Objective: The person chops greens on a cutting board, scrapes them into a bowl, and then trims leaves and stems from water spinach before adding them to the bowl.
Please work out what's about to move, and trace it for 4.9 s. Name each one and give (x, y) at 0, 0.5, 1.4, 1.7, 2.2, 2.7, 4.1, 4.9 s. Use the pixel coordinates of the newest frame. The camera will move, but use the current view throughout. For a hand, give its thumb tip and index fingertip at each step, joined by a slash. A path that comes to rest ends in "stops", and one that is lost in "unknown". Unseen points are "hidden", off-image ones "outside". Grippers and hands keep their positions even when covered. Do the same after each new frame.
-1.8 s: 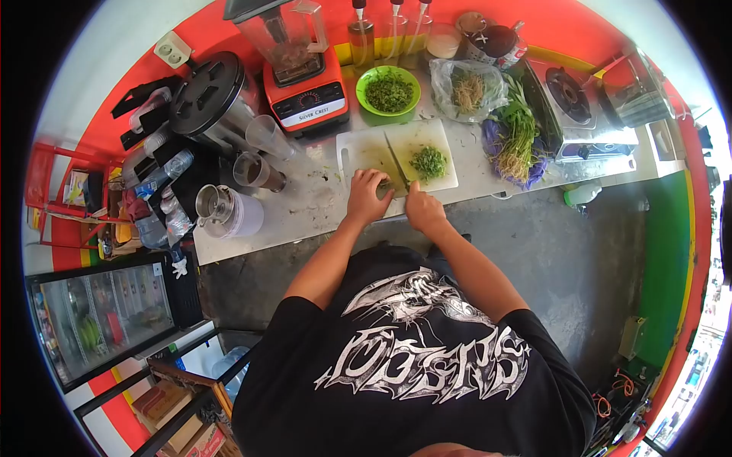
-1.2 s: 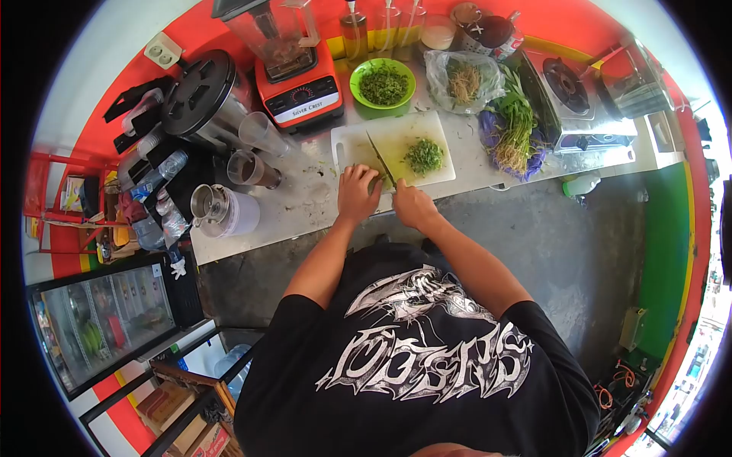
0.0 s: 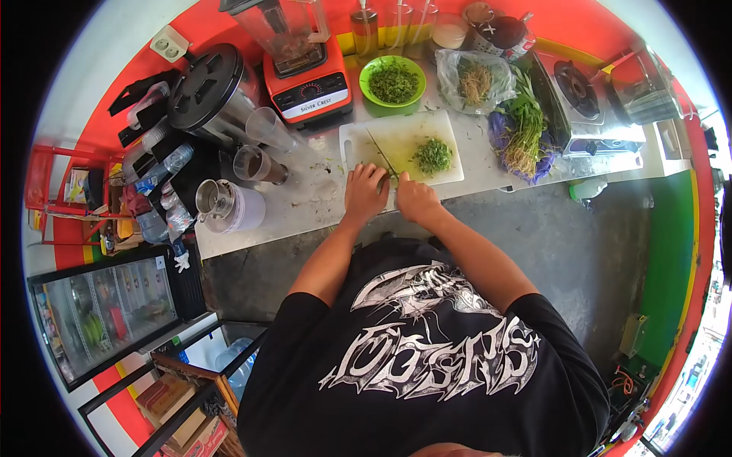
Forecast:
kitchen knife: (383, 155) (385, 160) (421, 152) (400, 159) (395, 161) (393, 160) (387, 160) (382, 155)
right hand: (401, 190)/(408, 183) (403, 197)/(407, 189) (424, 183)/(435, 180) (408, 190)/(419, 185) (410, 193)/(420, 186) (410, 190)/(417, 182) (404, 194)/(411, 187) (400, 188)/(404, 180)

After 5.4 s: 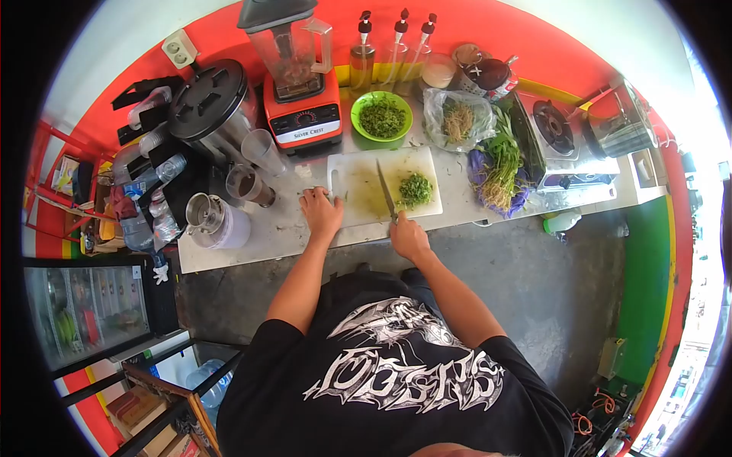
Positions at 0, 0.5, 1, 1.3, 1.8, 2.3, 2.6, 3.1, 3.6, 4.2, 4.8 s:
kitchen knife: (387, 193) (351, 209) (404, 203) (405, 217) (407, 200) (406, 174) (410, 150) (401, 117) (413, 143) (416, 127) (410, 119)
white cutting board: (384, 185) (384, 189) (383, 195) (386, 197) (385, 189) (365, 186) (378, 177) (394, 164) (398, 161) (406, 163) (408, 162)
pile of chopped greens: (415, 190) (415, 190) (418, 192) (422, 192) (424, 170) (382, 153) (391, 143) (383, 116) hidden hidden hidden
left hand: (336, 195)/(325, 190) (336, 199)/(323, 197) (339, 205)/(330, 206) (348, 195)/(354, 203) (344, 211)/(350, 214) (343, 229)/(346, 230) (365, 222)/(369, 223) (387, 203)/(393, 203) (394, 194)/(399, 194) stops
right hand: (393, 222)/(402, 218) (364, 234)/(372, 227) (411, 234)/(419, 230) (418, 245)/(426, 241) (437, 224)/(433, 207) (451, 175)/(436, 164) (450, 147)/(435, 139) (427, 119)/(416, 111) (444, 140)/(434, 133) (436, 127)/(428, 121) (428, 129)/(422, 121)

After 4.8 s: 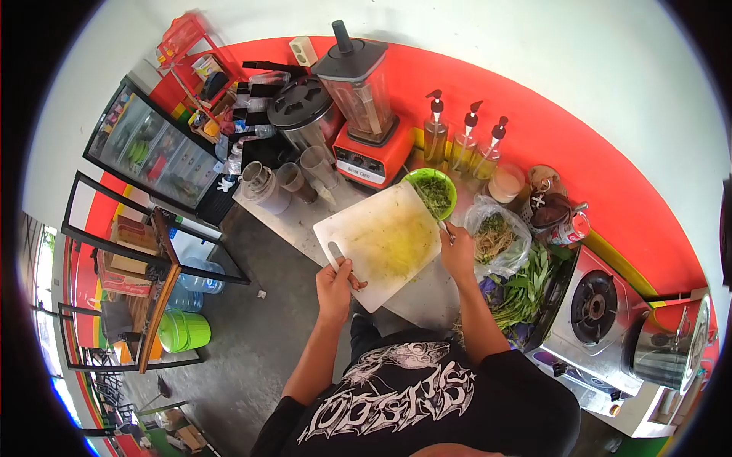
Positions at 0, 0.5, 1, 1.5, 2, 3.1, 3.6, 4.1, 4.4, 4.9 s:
kitchen knife: (435, 211) (440, 202) (430, 187) (427, 191) (435, 223) (431, 186) (429, 184) (439, 212) (452, 233) (446, 225)
white cutting board: (382, 243) (376, 243) (391, 252) (399, 244) (396, 245) (396, 244) (397, 241) (396, 239) (394, 240) (367, 245)
left hand: (348, 259)/(356, 260) (335, 258)/(345, 262) (353, 258)/(362, 258) (365, 245)/(372, 244) (363, 243)/(371, 246) (361, 246)/(369, 249) (364, 243)/(372, 245) (363, 241)/(371, 242) (359, 242)/(368, 243) (337, 250)/(343, 250)
right hand: (443, 230)/(446, 220) (448, 219)/(451, 215) (443, 195)/(442, 201) (441, 204)/(442, 211) (449, 244)/(449, 253) (439, 210)/(441, 191) (441, 220)/(443, 196) (451, 255)/(455, 230) (468, 271)/(470, 251) (461, 245)/(461, 229)

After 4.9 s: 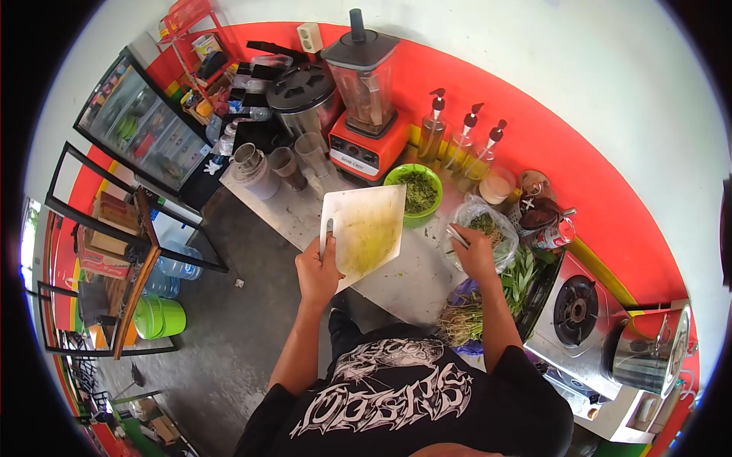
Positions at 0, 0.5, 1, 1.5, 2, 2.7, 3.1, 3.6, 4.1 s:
kitchen knife: (438, 219) (423, 223) (420, 254) (425, 283) (422, 270) (425, 270) (425, 269) (422, 265) (426, 271)
white cutting board: (363, 232) (353, 249) (371, 254) (395, 260) stops
left hand: (331, 236)/(336, 236) (315, 247)/(323, 248) (336, 232)/(341, 241) (356, 240)/(357, 235) (326, 224)/(326, 220) (355, 222)/(357, 218) (329, 207)/(329, 202) (334, 206)/(334, 202) (415, 237)/(415, 234)
right hand: (452, 240)/(453, 225) (441, 252)/(444, 240) (435, 285)/(440, 274) (421, 310)/(431, 301) (414, 302)/(430, 294) (413, 302)/(429, 300) (413, 301)/(429, 299) (408, 297)/(426, 299) (430, 292)/(441, 296)

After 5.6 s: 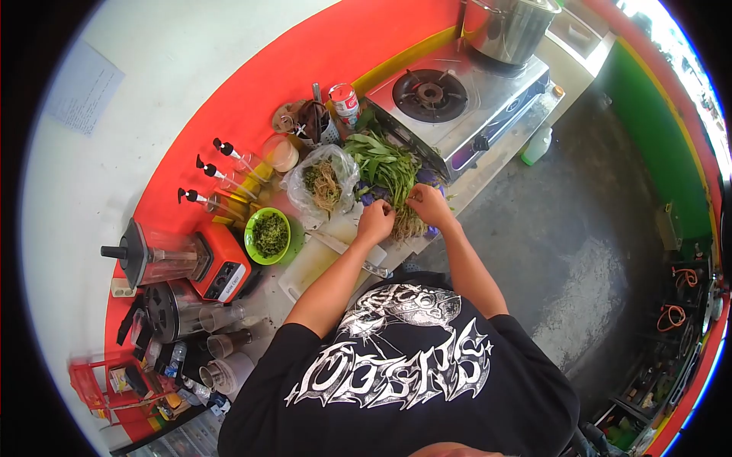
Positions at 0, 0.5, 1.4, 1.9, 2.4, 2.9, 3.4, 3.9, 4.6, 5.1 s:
kitchen knife: (341, 248) (341, 248) (341, 248) (341, 248) (341, 248) (341, 248) (341, 248) (332, 247) (328, 237) (325, 243)
water spinach stalk: hidden hidden hidden (373, 175) (405, 144) (325, 194) (306, 293) (311, 305) (318, 304) (317, 304)
left hand: (395, 209)/(389, 207) (397, 199)/(394, 199) (400, 197)/(395, 200) (382, 203)/(380, 194) (382, 210)/(381, 198) (352, 206)/(347, 189) (317, 283)/(312, 279) (317, 300)/(306, 295) (317, 275)/(314, 272) (325, 267)/(314, 268)
right hand: (407, 199)/(414, 193) (399, 194)/(402, 199) (407, 197)/(410, 195) (375, 192)/(379, 193) (403, 162)/(398, 162) (367, 202)/(359, 190) (338, 252)/(321, 240) (354, 266)/(349, 244) (359, 237)/(347, 229) (349, 244)/(345, 238)

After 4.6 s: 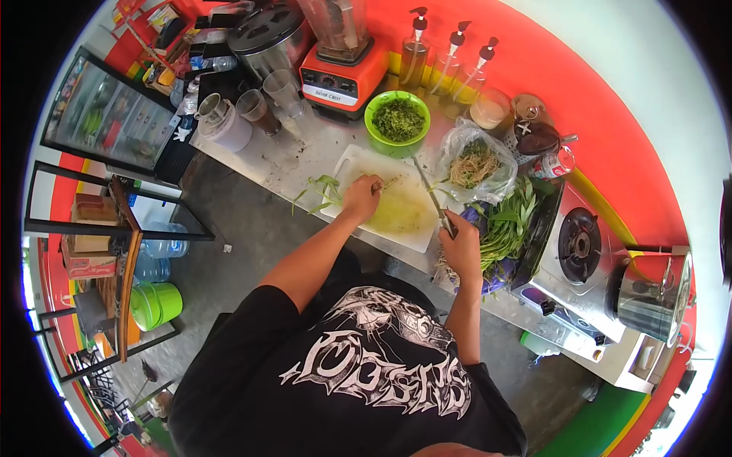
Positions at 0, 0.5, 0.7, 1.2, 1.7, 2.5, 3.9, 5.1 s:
kitchen knife: (431, 194) (424, 192) (421, 195) (405, 201) (398, 192) (493, 202) (456, 195) (403, 215)
water spinach stalk: (347, 200) (347, 199) (354, 198) (358, 197) (356, 202) (357, 205) (354, 202) (337, 180)
left hand: (378, 188)/(380, 184) (391, 194)/(385, 183) (397, 202)/(393, 188) (396, 200)/(397, 196) (394, 201)/(396, 197) (411, 203)/(415, 196) (367, 211)/(369, 202) (361, 198)/(369, 184)
right hand: (444, 228)/(446, 211) (432, 220)/(436, 212) (430, 221)/(434, 218) (414, 229)/(422, 229) (402, 221)/(412, 226) (491, 236)/(492, 240) (461, 230)/(462, 231) (397, 247)/(405, 252)

